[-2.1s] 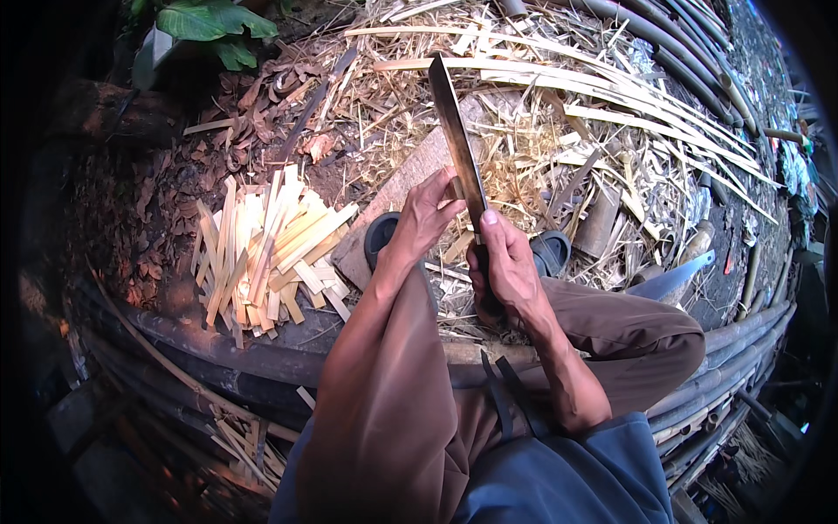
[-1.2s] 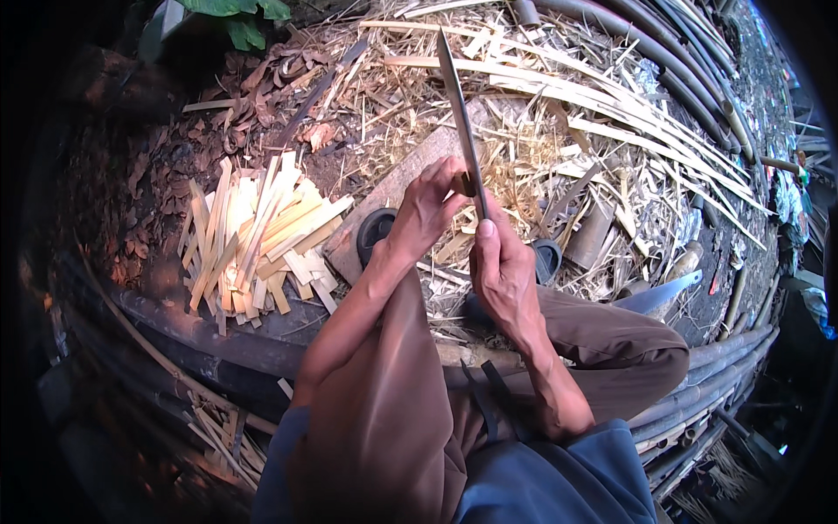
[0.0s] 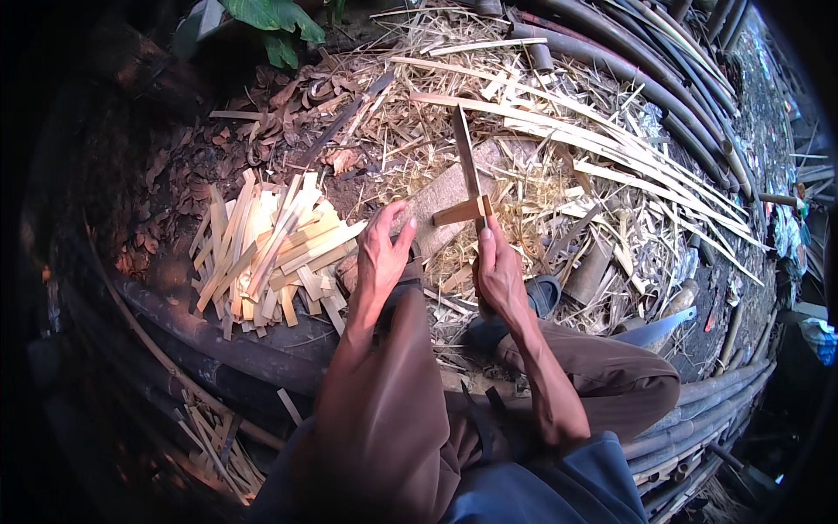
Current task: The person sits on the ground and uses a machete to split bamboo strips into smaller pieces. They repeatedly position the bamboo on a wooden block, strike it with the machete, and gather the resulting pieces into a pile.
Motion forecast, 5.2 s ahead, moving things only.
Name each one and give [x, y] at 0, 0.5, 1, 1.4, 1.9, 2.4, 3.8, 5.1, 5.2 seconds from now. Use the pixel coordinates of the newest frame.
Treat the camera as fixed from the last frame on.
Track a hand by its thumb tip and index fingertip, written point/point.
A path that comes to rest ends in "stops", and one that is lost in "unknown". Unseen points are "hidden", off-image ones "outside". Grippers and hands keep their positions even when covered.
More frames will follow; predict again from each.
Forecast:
machete with black handle: [475, 196] [480, 194] [471, 208] [463, 210] [454, 201] [447, 210] [467, 232] [425, 247] [450, 248]
short thick bamboo strip: [461, 211] [481, 190] [472, 194] [459, 192] [453, 193] [455, 201] [382, 149] stops
thin pale bamboo slat: hidden hidden hidden hidden hidden hidden [456, 215] [472, 226] [471, 226]
left hand: [414, 223]/[399, 200] [490, 198]/[490, 179] [492, 199]/[488, 186] [493, 185]/[484, 168] [492, 176]/[475, 164] [494, 179]/[481, 165] [389, 167]/[387, 181] [388, 194]/[390, 206] [394, 186]/[392, 204]
right hand: [483, 234]/[495, 211] [470, 251]/[475, 231] [467, 247]/[471, 238] [466, 238]/[473, 231] [455, 238]/[459, 222] [457, 242]/[461, 229] [465, 285]/[478, 274] [445, 279]/[450, 284] [450, 277]/[455, 279]

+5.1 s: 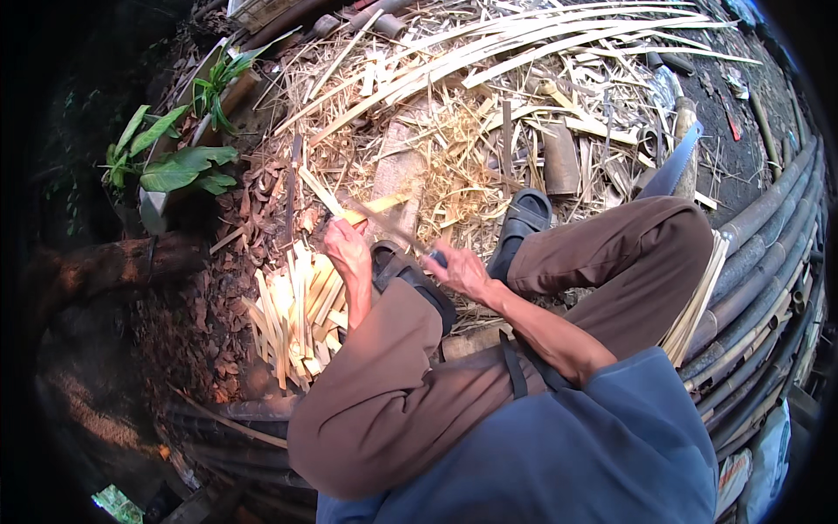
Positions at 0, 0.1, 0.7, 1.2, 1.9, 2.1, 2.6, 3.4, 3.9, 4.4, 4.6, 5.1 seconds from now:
machete with black handle: [403, 236] [423, 223] [433, 224] [459, 226] [400, 176] [368, 229] [482, 86] [463, 229] [461, 228] [467, 152] [441, 208] [382, 241]
short thick bamboo strip: [321, 193] [321, 193] [321, 193] [321, 193] [321, 193] [321, 193] [321, 193] [303, 195] [236, 182] [321, 198] [346, 209] [352, 217]
thin pale bamboo slat: [373, 207] [369, 208] [389, 187] [353, 191] [332, 231] [317, 226] [297, 317] stops
left hand: [338, 220]/[352, 225] [337, 212]/[351, 224] [401, 180]/[393, 174] [374, 206]/[374, 202] [356, 274]/[364, 262] [351, 264]/[359, 265] [332, 339]/[311, 333] [345, 215]/[332, 207] [240, 192]/[236, 187] [331, 197]/[316, 192] [333, 215]/[334, 207] [328, 237]/[342, 241]
right hand: [434, 250]/[446, 250] [436, 246]/[448, 244] [445, 248]/[460, 252] [453, 244]/[467, 240] [428, 196]/[431, 186] [420, 212]/[426, 204] [515, 134]/[522, 130] [483, 266]/[494, 269] [479, 263]/[496, 266] [468, 195]/[477, 199] [457, 243]/[469, 232] [411, 268]/[423, 263]

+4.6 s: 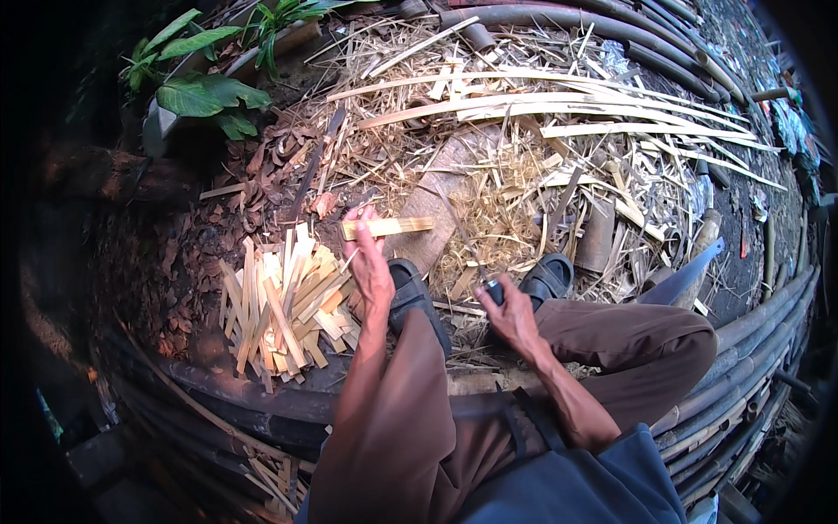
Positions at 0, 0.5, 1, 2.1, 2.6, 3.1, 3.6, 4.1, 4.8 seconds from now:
machete with black handle: [471, 250] [398, 265] [429, 266] [450, 215] [444, 220] [439, 213] [430, 209] [411, 199] [438, 219]
short thick bamboo strip: [388, 227] [388, 237] [398, 237] [423, 232] [430, 230] [431, 225] [423, 225] [412, 213] [439, 241]
left hand: [358, 222]/[358, 211] [344, 244]/[354, 250] [357, 247]/[368, 249] [420, 218]/[435, 234] [425, 216]/[445, 230] [427, 213]/[446, 225] [421, 206]/[428, 190] [358, 251]/[365, 240] [447, 205]/[440, 197]
right hand: [478, 292]/[490, 282] [423, 304]/[434, 300] [446, 291]/[459, 291] [464, 246]/[456, 230] [464, 244]/[458, 271] [451, 246]/[443, 223] [448, 249]/[440, 223] [434, 248]/[444, 214] [441, 259]/[440, 237]

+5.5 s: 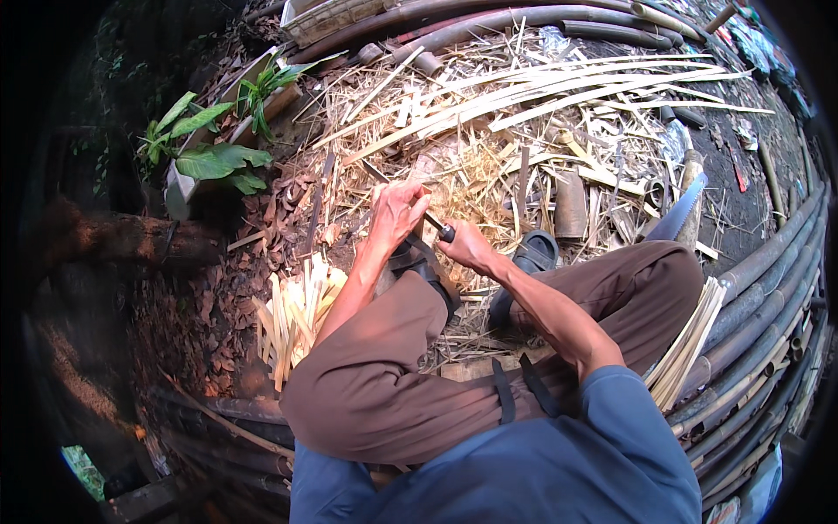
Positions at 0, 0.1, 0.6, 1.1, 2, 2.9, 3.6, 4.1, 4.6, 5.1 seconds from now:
machete with black handle: [424, 215] [426, 215] [432, 231] [422, 248] [437, 236] [417, 270] [431, 268] [427, 266] [436, 260] [443, 261]
short thick bamboo strip: [418, 220] [419, 219] [426, 204] [417, 219] [353, 256] stops
thin yellowish bamboo slat: hidden hidden hidden hidden [360, 231] [374, 258] [373, 259] [374, 257] [333, 266] hidden
left hand: [430, 198]/[420, 199] [431, 201]/[422, 200] [428, 200]/[418, 193] [428, 199]/[419, 196] [320, 225]/[328, 233] [343, 264]/[361, 265] [342, 262]/[357, 267] [352, 256]/[364, 261] [309, 307]/[315, 298] [366, 259]/[354, 250]
right hand: [441, 243]/[447, 241] [441, 243]/[448, 242] [448, 247]/[451, 237] [440, 270]/[445, 269] [455, 277]/[463, 264] [427, 297]/[437, 289] [448, 288]/[460, 292] [443, 282]/[455, 287] [456, 278]/[466, 284] [463, 279]/[472, 296]

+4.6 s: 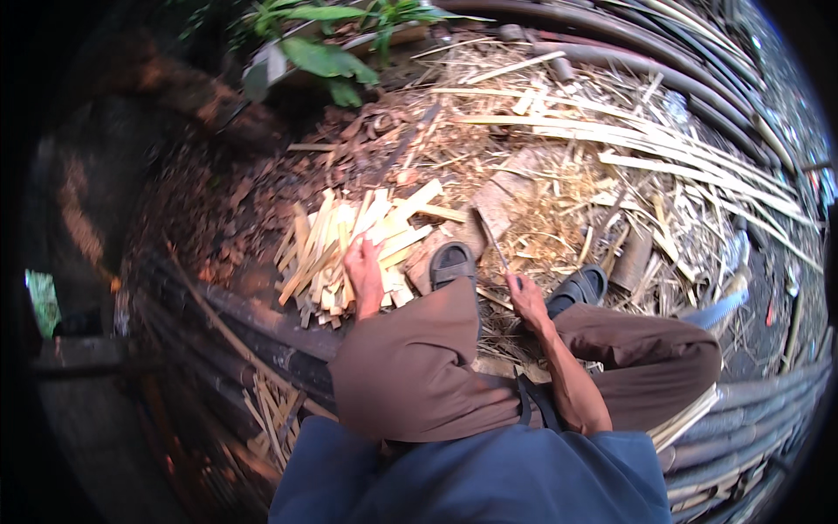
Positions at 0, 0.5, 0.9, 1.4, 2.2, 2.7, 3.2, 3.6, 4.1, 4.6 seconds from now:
machete with black handle: [498, 249] [506, 253] [507, 262] [493, 247] [517, 217] [510, 206] [507, 208] [506, 204] [517, 193] [514, 192]
short thick bamboo strip: [436, 211] [436, 211] [424, 196] [467, 191] [464, 186] [495, 210] [495, 209] [500, 212] [513, 208] [499, 212]
left hand: [364, 237]/[373, 231] [432, 217]/[424, 203] [434, 203]/[395, 188] [453, 195]/[450, 194] [478, 193]/[484, 190] [495, 210]/[505, 221] [495, 209]/[502, 223] [496, 209]/[506, 219] [513, 201]/[514, 212] [470, 204]/[479, 188]
right hand: [509, 274]/[512, 283] [516, 278]/[515, 296] [515, 292]/[515, 311] [499, 277]/[506, 288] [511, 259]/[516, 263] [520, 227]/[511, 246] [518, 227]/[512, 249] [514, 228]/[501, 219] [522, 230]/[520, 208] [526, 235]/[519, 212]

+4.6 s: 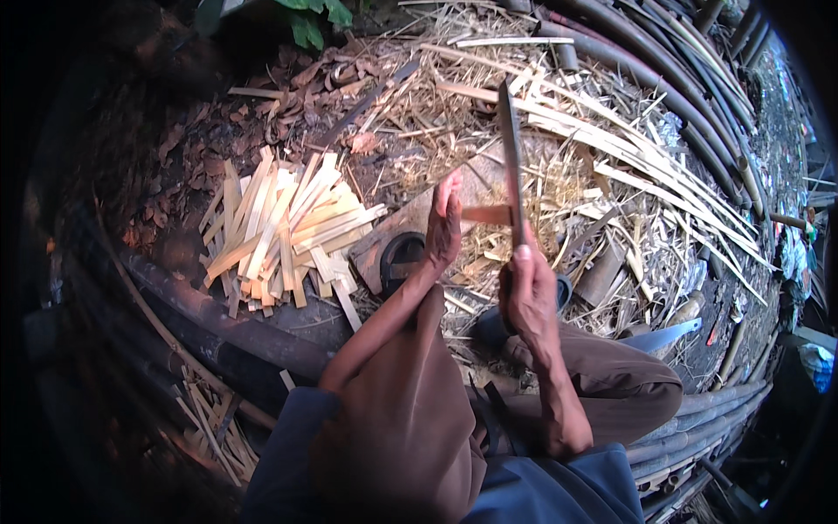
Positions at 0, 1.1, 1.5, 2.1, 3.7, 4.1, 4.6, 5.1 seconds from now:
machete with black handle: [515, 196] [508, 245] [488, 247] [477, 233] [474, 254] [514, 252] [480, 251] [409, 237]
short thick bamboo strip: [487, 215] [483, 250] [478, 253] [482, 248] [485, 179] [475, 164] [411, 185] [419, 214]
left hand: [449, 195]/[457, 171] [530, 312]/[535, 299] [527, 315]/[528, 303] [532, 305]/[527, 293] [405, 195]/[389, 177] [473, 191]/[466, 188] [387, 162]/[397, 161] [392, 202]/[395, 230]
right hand: [521, 254]/[512, 221] [500, 296]/[507, 290] [508, 297]/[516, 298] [480, 279]/[510, 275] [477, 290]/[468, 311] [509, 283]/[498, 302] [481, 283]/[479, 290] [430, 278]/[430, 283]

